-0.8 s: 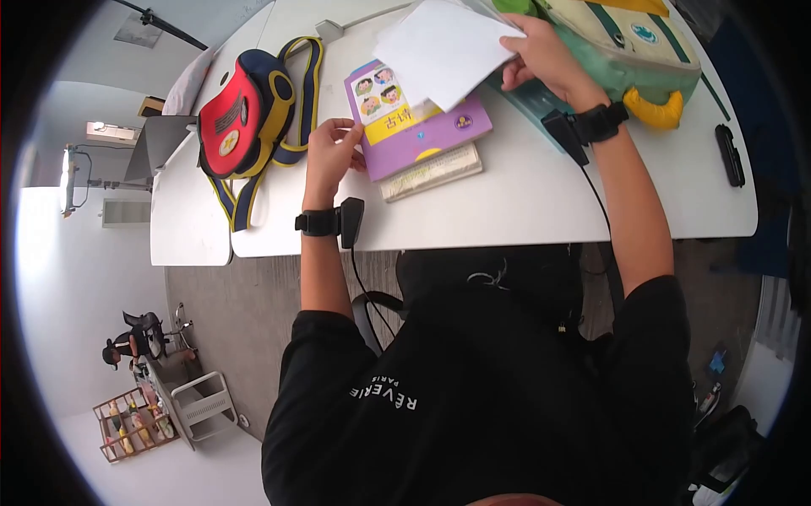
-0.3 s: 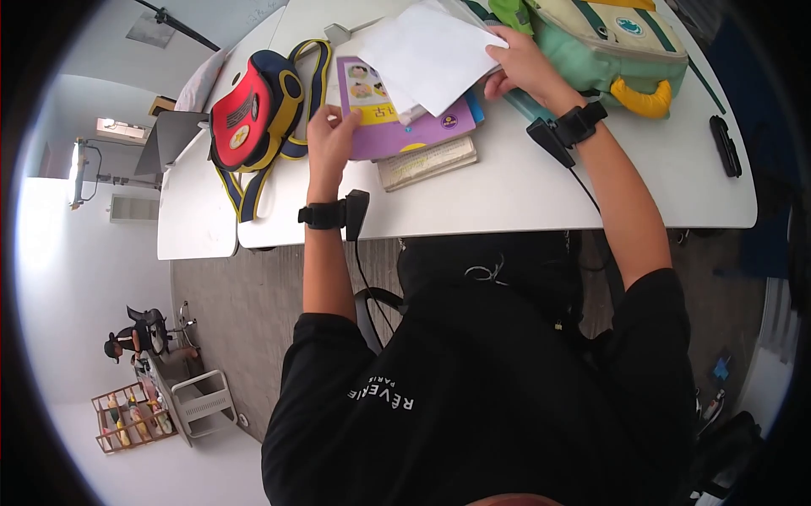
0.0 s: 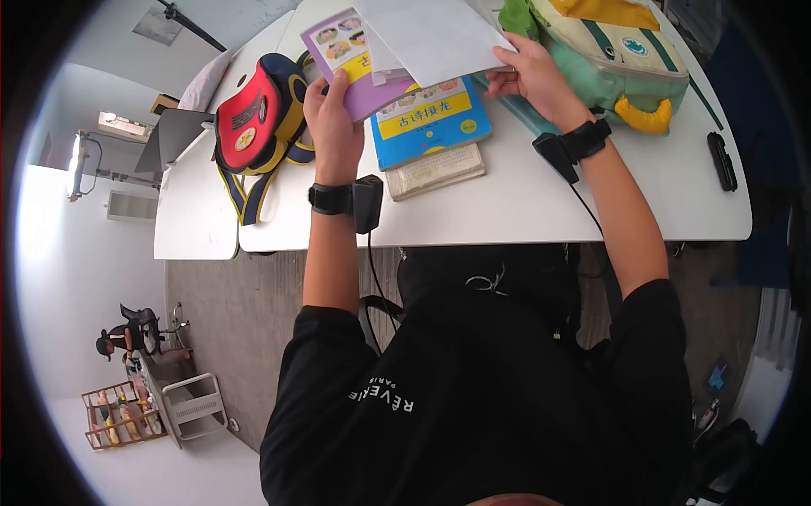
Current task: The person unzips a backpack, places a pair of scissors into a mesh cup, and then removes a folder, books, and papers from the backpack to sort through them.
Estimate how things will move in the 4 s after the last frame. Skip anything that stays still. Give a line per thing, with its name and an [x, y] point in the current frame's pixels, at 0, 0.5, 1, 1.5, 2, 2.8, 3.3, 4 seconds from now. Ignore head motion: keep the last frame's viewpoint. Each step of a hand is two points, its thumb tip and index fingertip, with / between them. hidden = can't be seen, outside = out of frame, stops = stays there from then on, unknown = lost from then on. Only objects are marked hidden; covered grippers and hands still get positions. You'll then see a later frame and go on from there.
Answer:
white paper sheets: [431, 34] [408, 67] [415, 104] [416, 87] [423, 47] [436, 134] stops
purple book: [361, 61] [412, 104] [440, 113] [432, 107] [426, 72] [466, 140] stops
blue book: [428, 116] [428, 116] [382, 153] [422, 124] [419, 82] hidden hidden hidden
worn yellowed book with highlighted text: [435, 166] [435, 166] [435, 166] [435, 166] [434, 127] [317, 72] [436, 21] [393, 53]
left hand: [341, 73]/[346, 72] [358, 98]/[366, 83] [368, 135]/[378, 131] [358, 113]/[383, 109] [397, 137]/[394, 112] [302, 115]/[275, 94] [410, 60]/[390, 27] [398, 73]/[399, 65]
right hand: [495, 50]/[486, 42] [480, 65]/[466, 53] [467, 101]/[479, 85] [465, 83]/[457, 88] [489, 61]/[469, 65] [476, 83]/[480, 75] [489, 45]/[482, 25] [456, 56]/[457, 32]

